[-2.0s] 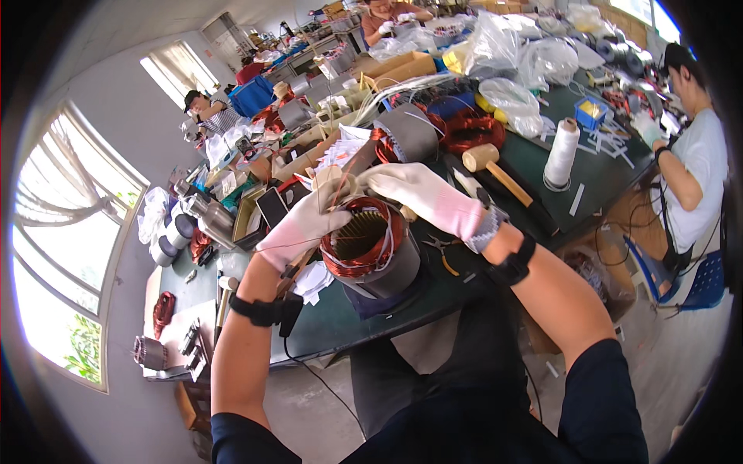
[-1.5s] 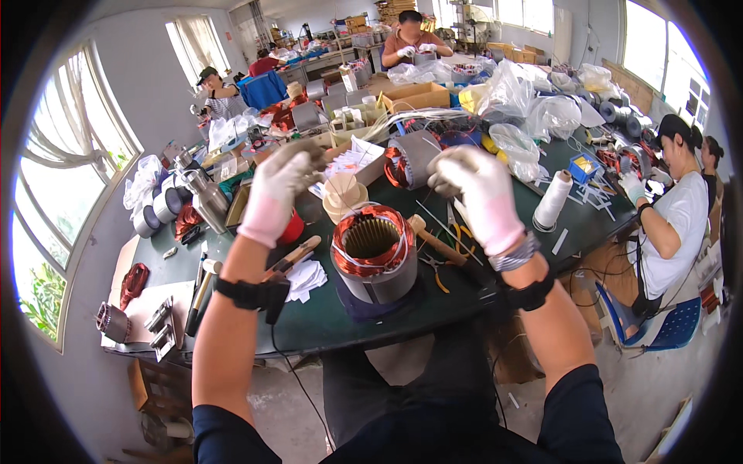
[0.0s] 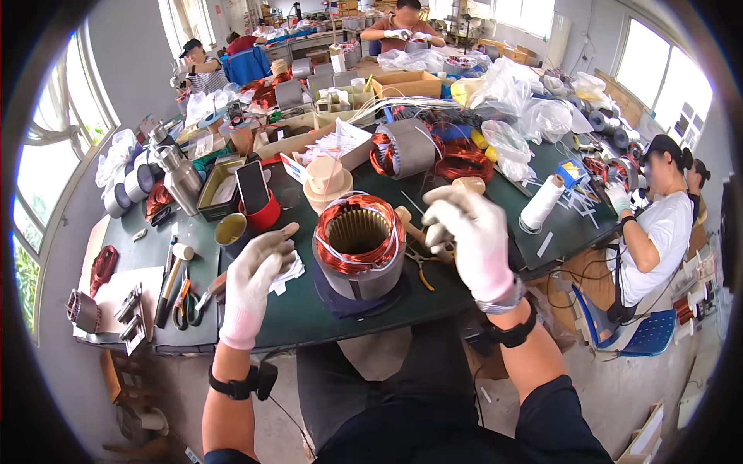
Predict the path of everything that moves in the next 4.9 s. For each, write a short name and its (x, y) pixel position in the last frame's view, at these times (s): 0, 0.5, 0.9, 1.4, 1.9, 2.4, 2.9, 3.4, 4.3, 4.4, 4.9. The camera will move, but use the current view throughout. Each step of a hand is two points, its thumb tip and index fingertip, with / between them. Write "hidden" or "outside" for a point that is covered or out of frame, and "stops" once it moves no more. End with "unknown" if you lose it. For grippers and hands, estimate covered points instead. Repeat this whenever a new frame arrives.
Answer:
clear plastic bag of sleeves: (546, 119) (546, 119) (546, 119) (546, 119) (546, 119) (546, 119) (543, 120) (546, 143) (543, 157) (546, 153) (549, 144)
left hand: (276, 257)/(282, 234) (284, 311)/(282, 297) (310, 304)/(309, 282) (309, 289)/(311, 274) (298, 302)/(292, 280) (300, 309)/(295, 292) (295, 314)/(285, 299) (299, 314)/(288, 297) (293, 319)/(284, 307) (293, 319)/(284, 307) (302, 306)/(296, 295)
right hand: (440, 206)/(428, 201) (431, 284)/(431, 271) (420, 287)/(419, 280) (417, 295)/(417, 288) (458, 261)/(458, 250) (564, 157)/(565, 147) (537, 146)/(531, 135) (536, 173)/(534, 172) (540, 141)/(543, 143) (540, 138)/(544, 141) (559, 137)/(558, 132)

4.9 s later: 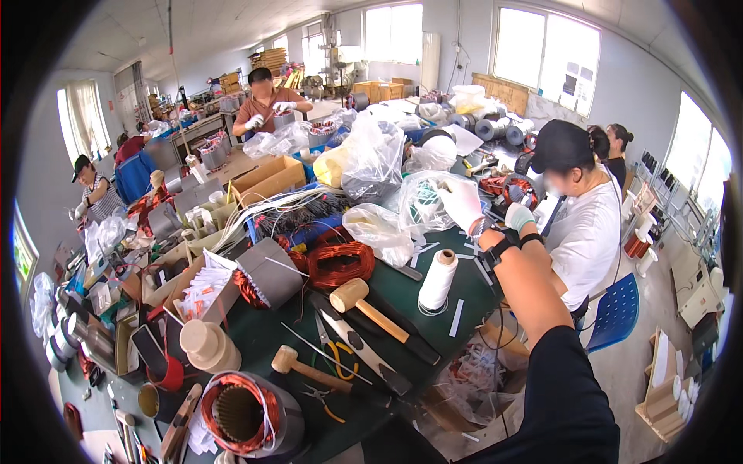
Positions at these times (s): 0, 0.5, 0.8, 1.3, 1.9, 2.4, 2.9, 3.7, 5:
thin white insulating sleeve: hidden hidden hidden hidden outside outside (223, 461) (183, 415) (83, 385)
left hand: (238, 458)/(229, 449) (240, 457)/(233, 448) (240, 457)/(233, 448) (239, 458)/(230, 448) outside outside outside/(240, 457) (181, 402)/(181, 392) (107, 390)/(117, 370)
right hand: (440, 190)/(438, 183) (443, 183)/(445, 182) (436, 182)/(443, 186) (460, 191)/(455, 189) outside outside (306, 438)/(288, 423) (242, 401)/(236, 393) (82, 341)/(78, 330)

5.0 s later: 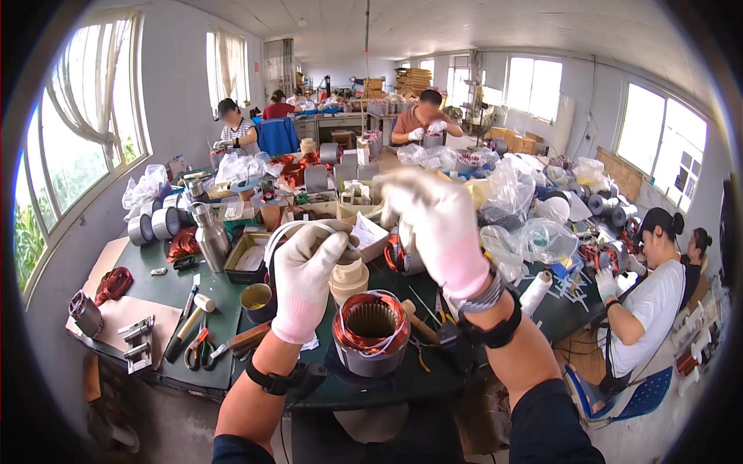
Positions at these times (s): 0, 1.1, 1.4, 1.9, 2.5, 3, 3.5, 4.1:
thin white insulating sleeve: (296, 225) (274, 231) (304, 199) (297, 177) (330, 211) (384, 284) (413, 301) hidden
left hand: (338, 233)/(345, 229) (316, 238)/(327, 233) (340, 211)/(349, 206) (320, 187)/(331, 183) (346, 228)/(351, 224) (387, 298)/(387, 297) (392, 323)/(393, 319) (354, 238)/(361, 236)
right hand: (400, 185)/(384, 181) (445, 270)/(427, 267) (383, 272)/(375, 256) (363, 250)/(358, 231) (369, 265)/(365, 253) (390, 319)/(390, 317) (408, 307)/(405, 304) (386, 263)/(382, 254)

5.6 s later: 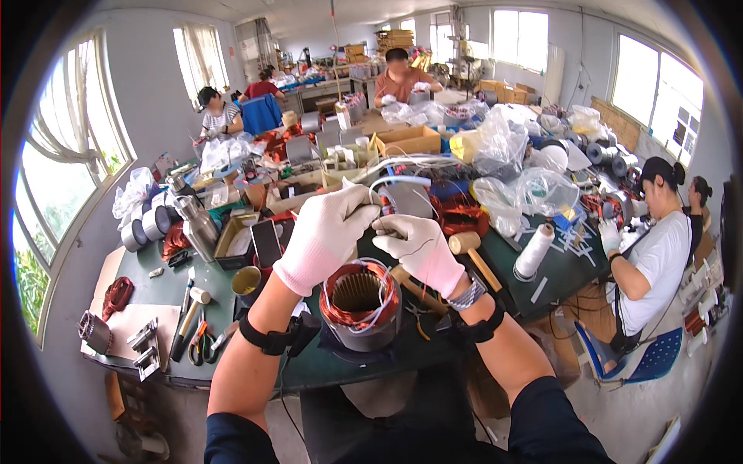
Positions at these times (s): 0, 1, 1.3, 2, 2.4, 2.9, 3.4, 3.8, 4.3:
thin white insulating sleeve: (392, 180) (399, 184) (414, 226) (405, 245) (402, 223) (413, 242) (395, 237) stops
thin white insulating sleeve: hidden hidden hidden (375, 292) (375, 294) (377, 295) (366, 296) (358, 296) (359, 295)
left hand: (370, 214)/(371, 209) (383, 217)/(382, 218) (402, 243)/(400, 243) (398, 251)/(394, 251) (395, 251)/(392, 250) (402, 263)/(398, 258) (358, 270)/(364, 265) (351, 289)/(356, 287) (350, 287)/(355, 287)
right hand: (379, 238)/(376, 230) (385, 233)/(382, 240) (401, 261)/(398, 231) (398, 268)/(395, 246) (399, 266)/(393, 243) (433, 223)/(430, 216) (435, 262)/(444, 233) (482, 234)/(484, 224) (493, 225)/(492, 225)

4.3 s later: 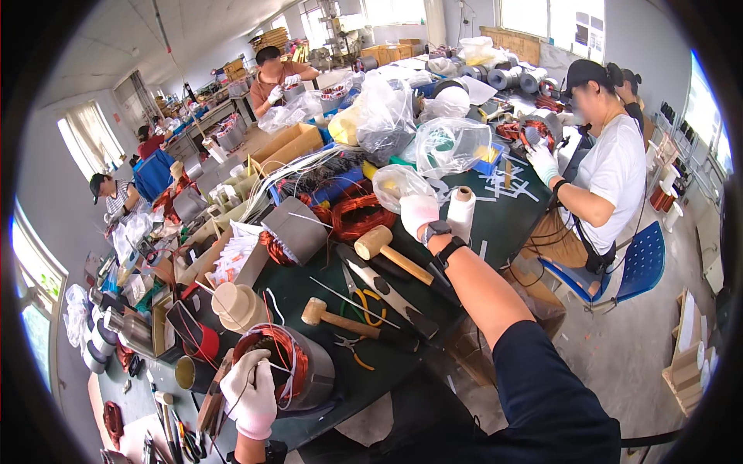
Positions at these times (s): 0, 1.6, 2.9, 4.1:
thin white insulating sleeve: (272, 365) (333, 424) (218, 404) (234, 401)
left hand: (258, 362)/(263, 358) (336, 432)/(324, 423) (232, 407)/(225, 406) (240, 403)/(237, 405)
right hand: (404, 204)/(403, 203) (324, 428)/(316, 426) (265, 373)/(250, 364) (266, 375)/(258, 371)

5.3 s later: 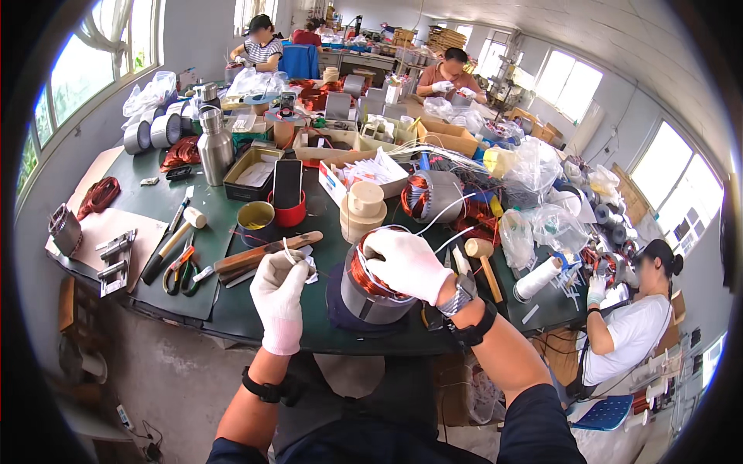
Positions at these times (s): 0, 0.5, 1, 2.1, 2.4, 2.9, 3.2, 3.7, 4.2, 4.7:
thin white insulating sleeve: (288, 252) (271, 247) (262, 263) (269, 172) (262, 156) (235, 148) (254, 148) (259, 140) (337, 167) (391, 209)
left hand: (301, 264)/(298, 258) (289, 257)/(286, 253) (277, 269)/(275, 264) (298, 185)/(303, 178) (285, 163)/(294, 157) (257, 153)/(264, 148) (276, 158)/(280, 156) (277, 149)/(286, 141) (346, 190)/(349, 189) (382, 227)/(375, 221)
right hand: (371, 257)/(371, 256) (373, 251)/(375, 251) (416, 194)/(422, 208) (356, 220)/(353, 203) (357, 217)/(353, 199) (364, 214)/(357, 197) (362, 215)/(355, 199) (366, 216)/(359, 201) (372, 245)/(370, 241) (380, 249)/(377, 247)

